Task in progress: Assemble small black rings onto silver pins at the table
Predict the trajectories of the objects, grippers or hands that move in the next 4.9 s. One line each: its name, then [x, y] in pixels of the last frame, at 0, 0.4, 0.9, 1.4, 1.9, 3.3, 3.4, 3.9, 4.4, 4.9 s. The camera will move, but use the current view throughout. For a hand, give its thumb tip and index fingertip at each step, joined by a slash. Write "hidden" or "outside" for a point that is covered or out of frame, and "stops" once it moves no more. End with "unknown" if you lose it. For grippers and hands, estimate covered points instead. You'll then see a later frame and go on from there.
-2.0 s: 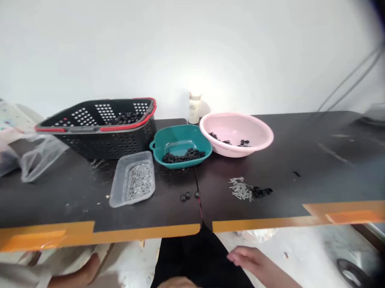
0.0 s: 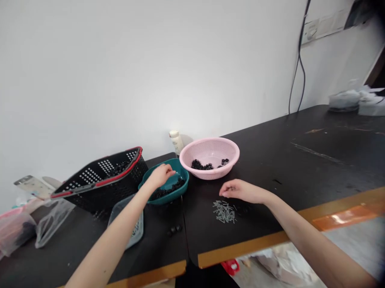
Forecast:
small black ring: hidden [179, 242] [169, 256] [174, 258] hidden [171, 248] [170, 251] [166, 252] [162, 257] [160, 261]
silver pin: hidden [190, 233] [172, 243] [171, 252] hidden [174, 246] [173, 248] [169, 249] hidden hidden
small black ring: hidden hidden hidden hidden hidden [188, 231] [184, 231] [171, 245] [165, 254] [167, 252]
left hand: [177, 172]/[175, 175] [185, 247]/[180, 238] [176, 261]/[170, 254] [182, 266]/[174, 258] [178, 255]/[177, 256] [177, 250]/[173, 241] [175, 251]/[169, 244] [171, 252]/[167, 251] [168, 256]/[163, 255] [169, 259]/[160, 264]
right hand: [222, 196]/[221, 197] [192, 236]/[197, 231] [179, 238]/[176, 238] [173, 254]/[169, 259] [177, 256]/[168, 254] [188, 225]/[185, 227] [184, 226]/[184, 225] [171, 250]/[180, 242] [169, 263]/[170, 255] [170, 254]/[175, 247]

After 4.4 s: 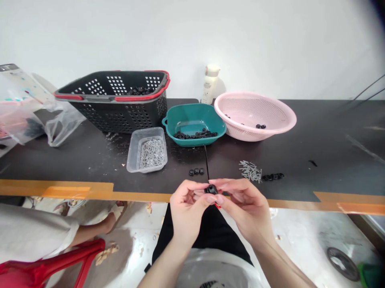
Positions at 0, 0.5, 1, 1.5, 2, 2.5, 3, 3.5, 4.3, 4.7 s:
small black ring: [208, 190] [210, 193] [208, 193] [207, 194] [207, 197] [210, 205] [215, 213] [219, 215] hidden hidden
small black ring: [212, 189] [216, 188] [213, 191] [210, 195] [211, 198] [215, 203] [220, 213] [224, 215] hidden hidden
left hand: [216, 192]/[207, 189] [222, 195]/[210, 196] [218, 196]/[207, 198] [220, 196]/[206, 194] [220, 205]/[205, 194] [213, 209]/[212, 195] [219, 218]/[218, 200] [220, 219]/[220, 202] [223, 219]/[225, 209] [191, 184]/[192, 181]
right hand: [215, 197]/[222, 192] [220, 191]/[227, 187] [217, 194]/[224, 189] [216, 192]/[214, 189] [213, 197]/[210, 191] [217, 205]/[215, 201] [225, 217]/[223, 206] [225, 222]/[216, 220] [217, 212]/[215, 220] [255, 180]/[250, 178]

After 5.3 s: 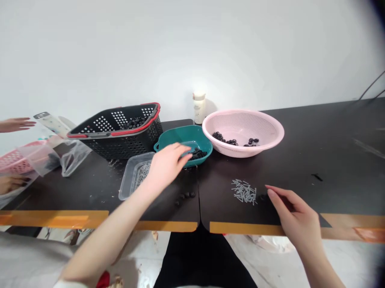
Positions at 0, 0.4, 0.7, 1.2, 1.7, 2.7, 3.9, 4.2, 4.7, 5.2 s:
small black ring: hidden hidden hidden [197, 213] [191, 215] [191, 212] [194, 220] [186, 224] [183, 225] [186, 219]
silver pin: hidden hidden hidden [215, 197] [209, 202] [195, 212] [199, 219] [190, 222] [187, 224] hidden
small black ring: hidden hidden hidden hidden hidden hidden [212, 215] [195, 222] [188, 224] [190, 218]
left hand: [189, 157]/[189, 153] [201, 149]/[199, 147] [202, 143]/[201, 139] [203, 219]/[197, 211] [200, 221]/[192, 215] [196, 216]/[192, 210] [199, 223]/[197, 218] [191, 226]/[190, 219] [188, 228]/[187, 220] [190, 219]/[188, 212]
right hand: [270, 192]/[266, 188] [273, 189]/[267, 186] [250, 179]/[248, 183] [220, 193]/[214, 191] [196, 213]/[191, 215] [233, 194]/[229, 190] [213, 223]/[207, 212] [198, 229]/[190, 217] [193, 232]/[181, 216] [193, 224]/[189, 215]

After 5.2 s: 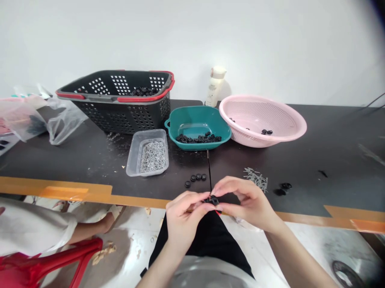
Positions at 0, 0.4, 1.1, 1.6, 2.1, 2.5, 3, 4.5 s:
small black ring: [208, 201] [212, 205] [212, 207] [210, 213] [208, 219] [212, 215] [211, 222] [211, 223]
small black ring: [214, 200] [218, 203] [218, 206] [211, 211] [215, 221] [220, 214] [219, 223] [217, 224]
left hand: [212, 202]/[211, 195] [221, 210]/[214, 204] [220, 211]/[214, 206] [227, 224]/[206, 206] [237, 236]/[199, 210] [228, 232]/[215, 208] [221, 228]/[217, 215] [217, 228]/[224, 219]
right hand: [216, 207]/[215, 197] [222, 210]/[233, 201] [219, 213]/[229, 205] [217, 218]/[216, 208] [223, 232]/[214, 215] [223, 216]/[219, 208] [218, 232]/[225, 226] [216, 227]/[206, 226]

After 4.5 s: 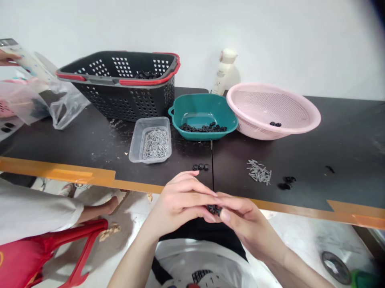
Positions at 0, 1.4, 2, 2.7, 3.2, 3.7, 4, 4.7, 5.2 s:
small black ring: [212, 209] [219, 226] [213, 212] [212, 201] [209, 186] [207, 174] stops
small black ring: [218, 210] [222, 227] [217, 214] [214, 201] [210, 186] [207, 174] stops
small black ring: hidden hidden hidden hidden hidden hidden hidden [223, 188] [211, 202]
left hand: [218, 213]/[226, 206] [227, 226]/[230, 220] [218, 218]/[220, 208] [212, 209]/[210, 199] [202, 131]/[200, 126] [218, 124]/[215, 120] [219, 116]/[217, 112] [231, 196]/[222, 185] [222, 208]/[209, 204]
right hand: [218, 213]/[208, 211] [226, 230]/[220, 224] [217, 218]/[212, 217] [217, 197]/[211, 199] [215, 171]/[212, 163] [257, 177]/[244, 169] [301, 171]/[292, 165] [261, 165]/[251, 160] [220, 200]/[211, 202]

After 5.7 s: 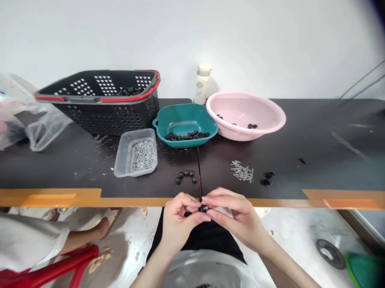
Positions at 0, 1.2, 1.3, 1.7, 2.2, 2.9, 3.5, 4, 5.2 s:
small black ring: [203, 209] [198, 201] [197, 201] [196, 205] [203, 206] [200, 210] [204, 213] [205, 216] [206, 219]
silver pin: [206, 208] [201, 201] [200, 200] [200, 203] hidden hidden hidden hidden hidden
small black ring: hidden [203, 198] [203, 199] [206, 199] [208, 203] [206, 212] [209, 214] [209, 216] [209, 218]
left hand: [210, 215]/[198, 211] [204, 201]/[204, 196] [202, 201]/[202, 196] [204, 206]/[198, 203] [210, 208]/[206, 206] [224, 222]/[196, 215] [216, 219]/[211, 208] [214, 221]/[211, 210] [213, 221]/[211, 209]
right hand: [210, 211]/[204, 200] [207, 200]/[203, 192] [206, 204]/[201, 193] [210, 198]/[206, 193] [212, 203]/[210, 194] [215, 217]/[206, 206] [212, 214]/[212, 208] [212, 219]/[213, 212] [211, 216]/[217, 207]

